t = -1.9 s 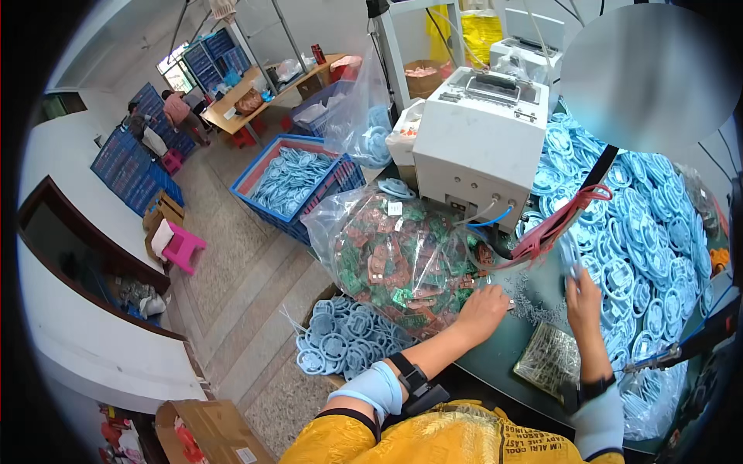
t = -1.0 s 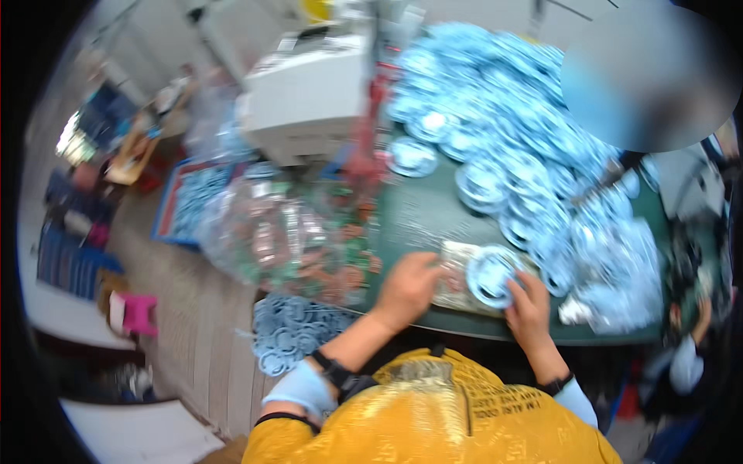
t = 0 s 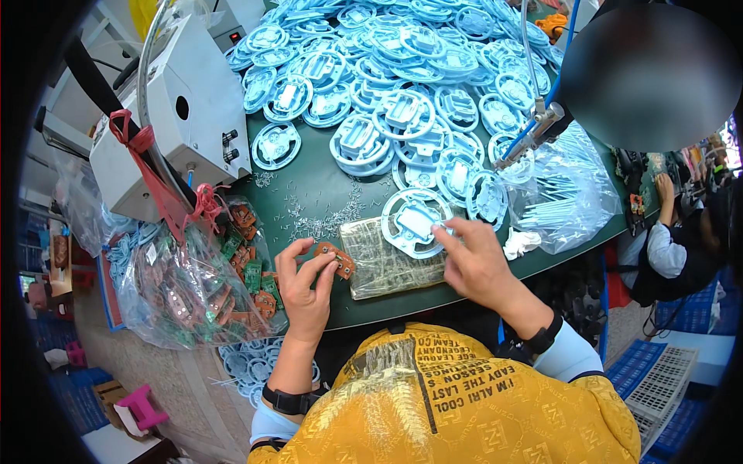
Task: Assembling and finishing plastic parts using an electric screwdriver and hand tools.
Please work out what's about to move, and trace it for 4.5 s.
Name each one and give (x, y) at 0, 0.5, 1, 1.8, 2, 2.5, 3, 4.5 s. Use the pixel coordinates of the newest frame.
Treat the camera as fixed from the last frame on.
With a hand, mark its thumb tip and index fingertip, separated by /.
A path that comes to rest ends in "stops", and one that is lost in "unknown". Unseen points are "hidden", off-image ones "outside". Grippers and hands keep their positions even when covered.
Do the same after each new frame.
light blue wheel base with battery compartment: (416, 223) (398, 244) (399, 247) (398, 248) (397, 248) (393, 249) (395, 249) (402, 255)
brown circuit board: (337, 260) (373, 252) (394, 249) (393, 251) (393, 250) (389, 251) (391, 252) (396, 255)
left hand: (331, 263)/(330, 255) (370, 259)/(373, 248) (390, 252)/(393, 241) (389, 254)/(391, 243) (388, 263)/(392, 243) (381, 270)/(385, 245) (402, 284)/(390, 243) (402, 292)/(399, 249)
right hand: (450, 257)/(439, 232) (426, 275)/(417, 260) (425, 285)/(412, 269) (423, 284)/(411, 268) (423, 283)/(413, 268) (550, 209)/(549, 206) (517, 232)/(519, 227) (450, 249)/(452, 245)

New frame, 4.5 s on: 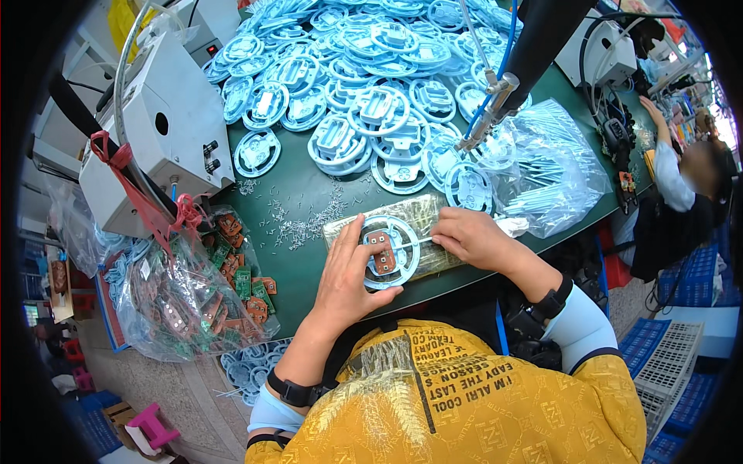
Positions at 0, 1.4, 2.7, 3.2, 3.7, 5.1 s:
brown circuit board: (381, 252) (385, 249) (381, 247) (383, 252) (386, 252) (383, 236)
black electric screwdriver: (535, 46) (586, 63) (503, 63) (490, 39) (450, 41) (530, 96)
left hand: (392, 288)/(383, 245) (385, 254)/(380, 245) (384, 257)/(382, 246) (310, 242)/(302, 236) (384, 286)/(381, 255) (388, 279)/(382, 248)
right hand: (436, 241)/(438, 237) (530, 66)/(505, 36) (404, 123)/(414, 53) (397, 62)/(411, 6) (360, 80)/(373, 27) (394, 170)/(412, 97)

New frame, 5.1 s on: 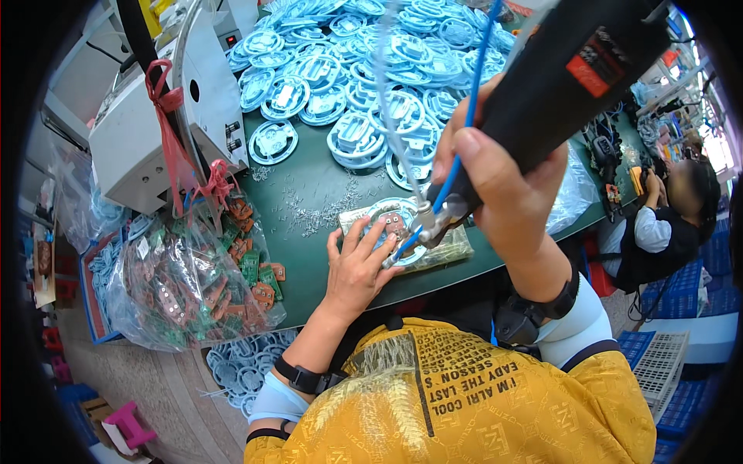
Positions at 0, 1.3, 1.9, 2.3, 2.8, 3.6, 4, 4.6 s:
light blue wheel base with battery compartment: (392, 232) (389, 234) (390, 215) (386, 234) (391, 230) (411, 222) stops
brown circuit board: (392, 230) (387, 234) (389, 215) (383, 234) (388, 230) (410, 222) stops
black electric screwdriver: (546, 99) (550, 62) (551, 45) stops
light blue wheel cover: (473, 194) (473, 194) (479, 190) (485, 178) (452, 215) (479, 205) (483, 198) (483, 200)
tape-wrapped rectangular block: (407, 237) (407, 237) (407, 237) (407, 237) (408, 223) (399, 216) (414, 218) (402, 244)
left hand: (395, 272)/(393, 239) (388, 278)/(380, 239) (361, 223)/(342, 187) (380, 235)/(355, 212) (380, 224)/(357, 195) (353, 250)/(322, 185) (377, 254)/(397, 180) (377, 290)/(373, 220)
right hand: (455, 136)/(471, 87) (487, 55)/(509, 41) (480, 185)/(494, 173) (489, 198)/(495, 194) (443, 238)/(448, 206) (479, 232)/(475, 204) (499, 209)/(497, 192) (501, 211)/(500, 197)

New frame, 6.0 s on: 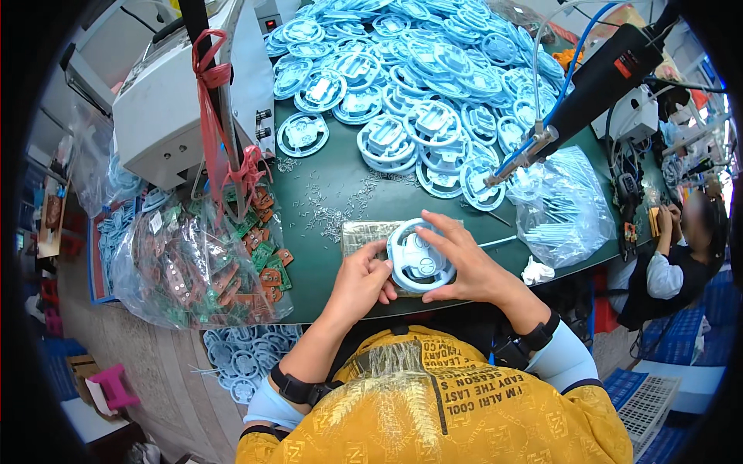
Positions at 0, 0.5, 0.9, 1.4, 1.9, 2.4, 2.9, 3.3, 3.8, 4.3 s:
light blue wheel base with battery compartment: (419, 262) (418, 263) (418, 263) (415, 261) (352, 223) (402, 250) (403, 254) (405, 259) stops
thin light blue plastic rod: (490, 244) (489, 243) (491, 242) (492, 233) (455, 203) (478, 244) (476, 236) (468, 238) (470, 246) (442, 252)
black electric screwdriver: (597, 87) (597, 87) (597, 87) (597, 87) (611, 94) (582, 76) (570, 66) (491, 54) (510, 63) (419, 85)
light blue wheel cover: (421, 254) (420, 255) (419, 256) (416, 257) (353, 234) hidden hidden hidden hidden hidden
left hand: (391, 260)/(392, 245) (389, 262)/(394, 244) (388, 262)/(395, 244) (395, 250)/(391, 246) (328, 250)/(329, 230) (379, 254)/(381, 239) (397, 284)/(369, 213) (394, 290)/(367, 220) (398, 287)/(360, 221) (400, 288)/(363, 227)
right hand: (429, 299)/(419, 230) (428, 300)/(412, 240) (426, 300)/(408, 242) (415, 298)/(409, 241) (583, 105)/(584, 87) (550, 76)/(512, 27) (545, 56)/(526, 23) (452, 57)/(453, 28) (451, 78)/(457, 39) (370, 111)/(389, 68)

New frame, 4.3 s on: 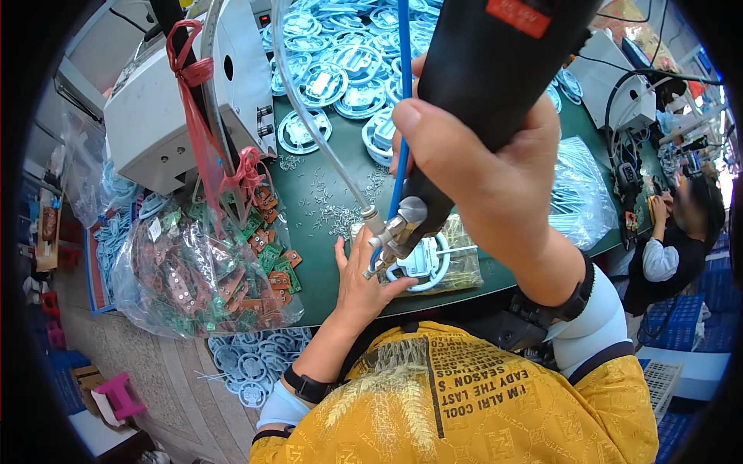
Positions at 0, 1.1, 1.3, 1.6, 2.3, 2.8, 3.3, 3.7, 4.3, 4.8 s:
thin light blue plastic rod: (461, 249) (481, 243) (483, 242) (482, 242) (481, 243) (476, 243) (479, 238) (486, 244) (496, 252) (465, 248)
black electric screwdriver: (478, 87) (589, 106) (600, 109) (606, 117) (600, 119) (585, 115) (645, 138) (615, 142) (627, 142) (487, 95)
left hand: (410, 285)/(372, 225) (421, 266)/(414, 229) (428, 250)/(426, 224) (439, 249)/(439, 217) (419, 248)/(420, 228) (411, 279)/(399, 225) (411, 285)/(397, 228) (416, 287)/(412, 221) (411, 288)/(389, 214) (413, 291)/(394, 233)
right hand: (405, 109)/(421, 62) (533, 84)/(535, 56) (548, 76)/(556, 57) (559, 79)/(568, 59) (567, 85)/(571, 63) (551, 97)/(552, 72) (644, 116)/(617, 59) (566, 142)/(567, 93) (601, 131)/(578, 78) (420, 118)/(429, 71)

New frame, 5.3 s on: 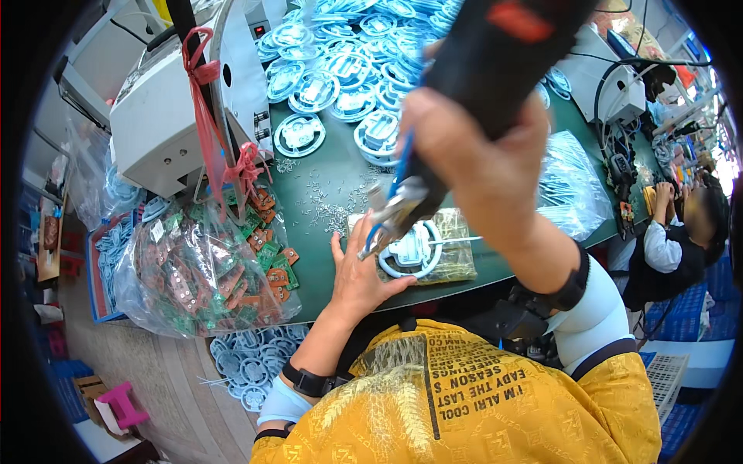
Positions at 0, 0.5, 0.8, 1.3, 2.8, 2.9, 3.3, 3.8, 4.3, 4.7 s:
light blue wheel base with battery compartment: (410, 247) (403, 242) (403, 243) (412, 242) (387, 241) (376, 245) (392, 238) (401, 245) (394, 245) (391, 236)
thin light blue plastic rod: (460, 240) (470, 238) (476, 236) (487, 233) (467, 281) (431, 324) (466, 324) (494, 277) hidden hidden
black electric screwdriver: (478, 84) (565, 124) (555, 125) (620, 125) (579, 87) (588, 89) (578, 63) stops
light blue wheel cover: hidden hidden hidden hidden (392, 238) (381, 242) (398, 235) (410, 234) (405, 235) (404, 226)
left hand: (409, 282)/(383, 218) (409, 282)/(379, 215) (412, 277)/(392, 225) (420, 271)/(413, 219) (382, 271)/(379, 227) (371, 270)/(363, 230) (380, 265)/(377, 227) (394, 275)/(389, 232) (410, 263)/(366, 221) (402, 253)/(365, 196)
right hand: (434, 111)/(432, 71) (489, 164)/(499, 97) (471, 168)/(484, 112) (616, 116)/(607, 72) (579, 102)/(598, 80) (580, 122)/(603, 97) (413, 264)/(432, 246) (419, 238)/(420, 243) (408, 285)/(415, 258) (401, 284)/(397, 247)

